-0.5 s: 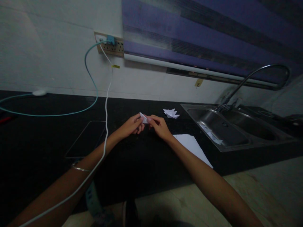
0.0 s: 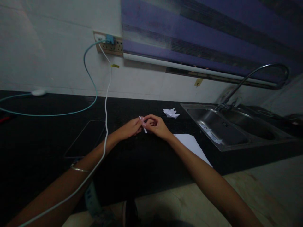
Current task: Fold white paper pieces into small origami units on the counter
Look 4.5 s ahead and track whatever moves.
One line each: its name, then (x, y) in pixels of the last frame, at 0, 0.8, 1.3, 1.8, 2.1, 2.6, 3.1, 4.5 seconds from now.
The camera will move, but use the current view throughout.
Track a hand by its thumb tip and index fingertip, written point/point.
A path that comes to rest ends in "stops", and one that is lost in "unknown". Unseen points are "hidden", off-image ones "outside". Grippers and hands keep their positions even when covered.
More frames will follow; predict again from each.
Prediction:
small white origami paper boat: (143, 124) (144, 122) (145, 120) (142, 120) (142, 124) (144, 125) (144, 123) (141, 116)
left hand: (145, 118)/(148, 125) (144, 121)/(145, 119) (146, 122)/(149, 121) (147, 125)/(145, 131) (147, 128)/(144, 134) (144, 122)/(142, 128) (144, 119)/(141, 126) (143, 114)/(142, 124)
right hand: (142, 126)/(143, 122) (148, 123)/(144, 120) (148, 123)/(144, 116) (148, 123)/(143, 113) (145, 122)/(144, 122) (145, 122)/(145, 122) (146, 121)/(146, 121) (148, 118)/(148, 118)

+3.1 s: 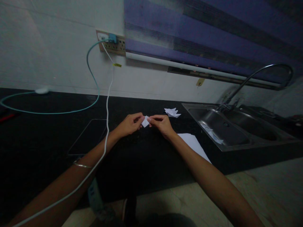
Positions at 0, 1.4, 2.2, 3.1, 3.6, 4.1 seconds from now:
small white origami paper boat: (145, 122) (143, 115) (143, 116) (146, 124) (153, 118) (157, 110)
left hand: (146, 118)/(143, 125) (145, 113)/(144, 123) (145, 116)/(144, 119) (147, 117)/(147, 124) (146, 114)/(148, 121) (150, 127)/(149, 132)
right hand: (148, 120)/(147, 120) (149, 117)/(150, 117) (149, 117)/(151, 118) (148, 122)/(146, 121) (154, 117)/(153, 117) (162, 109)/(159, 111)

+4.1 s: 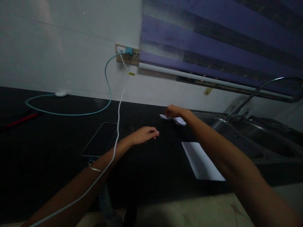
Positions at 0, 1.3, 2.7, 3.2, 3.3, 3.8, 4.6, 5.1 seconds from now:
white paper sheet: (201, 161) (208, 163) (164, 138) (165, 136) (166, 137) (161, 133) (153, 121) (153, 122)
left hand: (159, 133)/(157, 138) (158, 135)/(158, 138) (149, 115)/(159, 126) (154, 122)/(165, 132) (155, 122)/(166, 130) (160, 129)/(162, 128) (154, 122)/(152, 124) (155, 123)/(153, 125)
right hand: (170, 116)/(166, 117) (203, 154)/(201, 146) (171, 121)/(167, 119) (152, 120)/(150, 109) (153, 121)/(151, 108) (164, 111)/(164, 103) (155, 119)/(155, 120) (156, 118)/(155, 121)

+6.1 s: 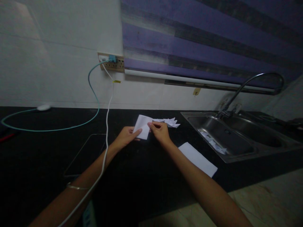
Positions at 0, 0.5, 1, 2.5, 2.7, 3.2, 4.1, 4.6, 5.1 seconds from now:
white paper sheet: (143, 127) (147, 124) (143, 132) (142, 131) (142, 129) (143, 131) (143, 131) (143, 131) (145, 136)
left hand: (144, 131)/(143, 134) (142, 130)/(135, 145) (143, 131)/(140, 143) (136, 128)/(139, 128) (136, 126)/(138, 124) (142, 128)/(143, 133) (144, 132)/(140, 142) (144, 132)/(139, 143) (144, 132)/(141, 142)
right hand: (148, 123)/(149, 130) (153, 120)/(152, 126) (147, 126)/(149, 132) (148, 127)/(146, 122) (148, 127)/(146, 124) (150, 122)/(147, 120) (145, 131)/(145, 128) (144, 132)/(145, 128) (143, 130)/(143, 131)

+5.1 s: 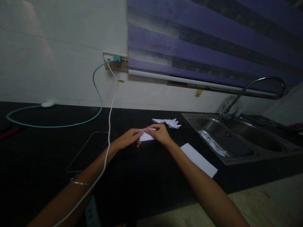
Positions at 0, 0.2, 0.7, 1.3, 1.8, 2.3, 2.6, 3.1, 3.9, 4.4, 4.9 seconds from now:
white paper sheet: (146, 135) (146, 135) (147, 131) (145, 137) (143, 133) (143, 132) (143, 133) (144, 128) (149, 130) (149, 132) (148, 129)
left hand: (145, 132)/(143, 141) (144, 130)/(142, 138) (146, 132)/(142, 142) (143, 129)/(140, 136) (142, 128)/(141, 133) (141, 129)/(141, 131) (141, 129)/(141, 131) (142, 130)/(141, 131) (149, 130)/(148, 135) (149, 132)/(146, 145) (148, 131)/(146, 141)
right hand: (145, 130)/(145, 130) (145, 130)/(145, 130) (149, 126)/(149, 132) (147, 128)/(149, 137) (142, 141)/(140, 129) (143, 139)/(141, 129) (142, 142)/(140, 129) (147, 130)/(145, 130) (150, 125)/(149, 126) (148, 127)/(147, 128) (148, 125)/(152, 118)

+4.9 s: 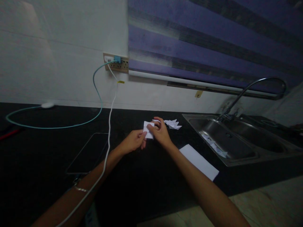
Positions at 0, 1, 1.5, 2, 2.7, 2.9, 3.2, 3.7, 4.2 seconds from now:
white paper sheet: (149, 130) (149, 129) (146, 125) (144, 129) (145, 134) (143, 134) stops
left hand: (149, 132)/(146, 142) (149, 133)/(145, 142) (140, 122)/(142, 127) (142, 127)/(142, 132) (143, 129)/(143, 132) (142, 129)/(142, 132) (141, 129)/(141, 132) stops
right hand: (148, 126)/(153, 119) (150, 125)/(154, 132) (150, 126)/(147, 128) (149, 128)/(149, 119) (148, 130)/(144, 129) (147, 134)/(142, 133) (146, 136)/(139, 135) (145, 137)/(139, 135) (143, 137)/(139, 136)

